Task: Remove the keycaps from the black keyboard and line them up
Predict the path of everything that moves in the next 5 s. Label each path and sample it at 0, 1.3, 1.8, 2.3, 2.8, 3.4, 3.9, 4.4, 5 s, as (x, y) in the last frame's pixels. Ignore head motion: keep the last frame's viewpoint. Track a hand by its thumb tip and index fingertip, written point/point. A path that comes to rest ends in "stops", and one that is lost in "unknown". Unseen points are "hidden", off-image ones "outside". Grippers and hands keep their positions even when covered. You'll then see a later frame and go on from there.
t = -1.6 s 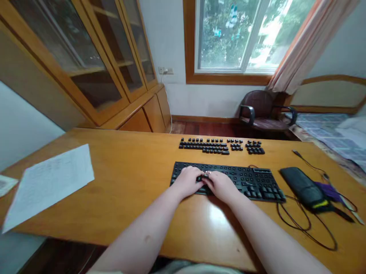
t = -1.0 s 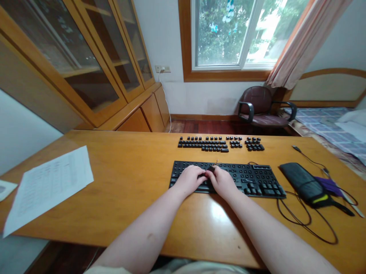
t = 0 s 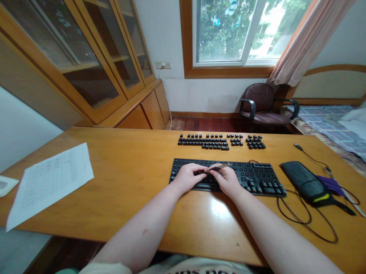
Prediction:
wire keycap puller with black handle: (216, 169) (218, 163) (218, 162) (236, 157) stops
black keycap: (206, 172) (207, 176) (207, 175) (196, 161) (196, 152) (196, 150) (198, 147) stops
left hand: (205, 175)/(208, 170) (209, 182)/(206, 176) (208, 180)/(206, 173) (197, 165)/(198, 161) (197, 155)/(198, 154) (197, 152)/(198, 150) (197, 149)/(199, 147) stops
right hand: (211, 170)/(206, 171) (215, 166)/(212, 169) (214, 166)/(212, 167) (231, 156)/(228, 158) stops

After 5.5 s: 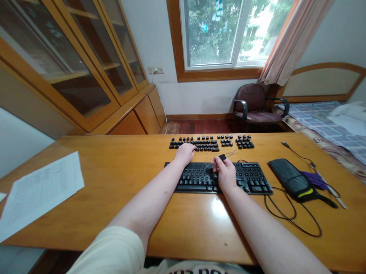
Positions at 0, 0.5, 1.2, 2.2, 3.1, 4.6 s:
wire keycap puller with black handle: (221, 158) (221, 157) (222, 158) (195, 166) (195, 171) (197, 171)
left hand: (194, 151)/(197, 149) (194, 151)/(197, 149) (191, 150)/(192, 148) (192, 184)/(191, 174) (191, 181)/(192, 176) (191, 179)/(193, 174)
right hand: (217, 157)/(214, 160) (217, 157)/(215, 160) (217, 157)/(215, 161) (193, 168)/(194, 174) (192, 173)/(194, 175) (194, 173)/(190, 174)

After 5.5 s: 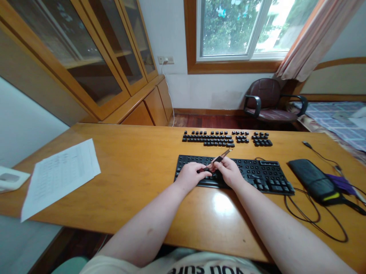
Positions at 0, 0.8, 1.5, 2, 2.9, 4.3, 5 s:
wire keycap puller with black handle: (218, 160) (218, 162) (226, 156) (231, 154) stops
black keycap: (204, 170) (205, 165) (204, 163) (201, 145) stops
left hand: (210, 174)/(209, 171) (207, 169)/(211, 162) (205, 167)/(204, 163) (200, 148)/(201, 147) (200, 146)/(202, 142) stops
right hand: (214, 163)/(212, 165) (213, 165)/(208, 166) (223, 158)/(220, 159) (227, 155)/(224, 157) stops

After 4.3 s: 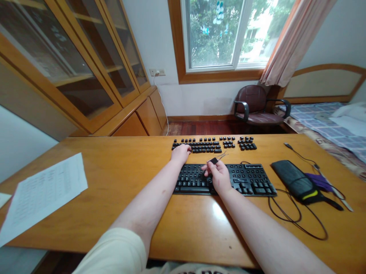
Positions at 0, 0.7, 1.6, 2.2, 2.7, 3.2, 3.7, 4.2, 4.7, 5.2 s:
wire keycap puller with black handle: (214, 161) (214, 162) (201, 169) (197, 171) (194, 178) (198, 175) (198, 172) (199, 170) (199, 171) (195, 178)
left hand: (189, 152)/(190, 151) (190, 152)/(190, 150) (188, 185)/(188, 176) (196, 188)/(194, 177) (196, 186)/(194, 181) (196, 184)/(195, 180) (197, 185)/(196, 180) (197, 185)/(196, 180) (197, 186)/(196, 180) (192, 182)/(196, 176)
right hand: (209, 162)/(209, 164) (209, 163)/(209, 164) (197, 172)/(196, 170) (195, 173)/(196, 177) (193, 181)/(190, 182) (195, 176)/(196, 179) (197, 175)/(198, 180) (197, 174)/(197, 179) (197, 173)/(197, 179) (194, 180)/(194, 183)

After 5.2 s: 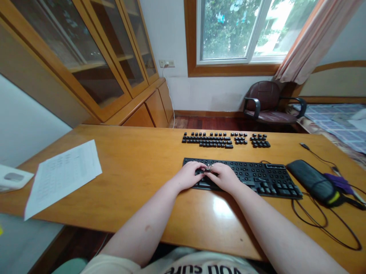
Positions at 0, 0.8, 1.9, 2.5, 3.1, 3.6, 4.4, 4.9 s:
wire keycap puller with black handle: (207, 170) (211, 166) (214, 167) (215, 167) (216, 167) (220, 160) stops
right hand: (206, 173)/(205, 175) (208, 168)/(211, 173) (210, 168)/(206, 171) (210, 168)/(206, 168) (212, 168)/(207, 168) (215, 163)/(212, 164) (216, 161)/(213, 163) (218, 162)/(215, 163)

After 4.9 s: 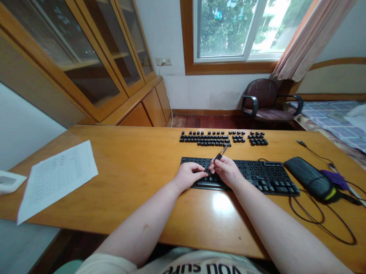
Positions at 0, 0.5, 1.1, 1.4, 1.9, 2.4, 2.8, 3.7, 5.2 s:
wire keycap puller with black handle: (218, 158) (220, 156) (225, 153) (226, 152) (224, 152) (225, 152) (225, 153) (219, 156) (205, 166)
black keycap: (207, 171) (203, 165) (197, 154) (194, 137) (193, 144) stops
left hand: (207, 174)/(205, 173) (206, 170)/(204, 164) (197, 153)/(197, 152) (195, 139)/(196, 138) (193, 147)/(195, 146) (193, 146)/(194, 145) (194, 146)/(195, 144) (193, 139)/(194, 139) (203, 176)/(202, 173)
right hand: (215, 161)/(213, 162) (217, 159)/(215, 161) (223, 153)/(220, 155) (223, 153)/(220, 154) (222, 153)/(219, 155) (222, 153)/(220, 154) (222, 153)/(220, 155) (215, 159)/(212, 160) (203, 169)/(203, 173)

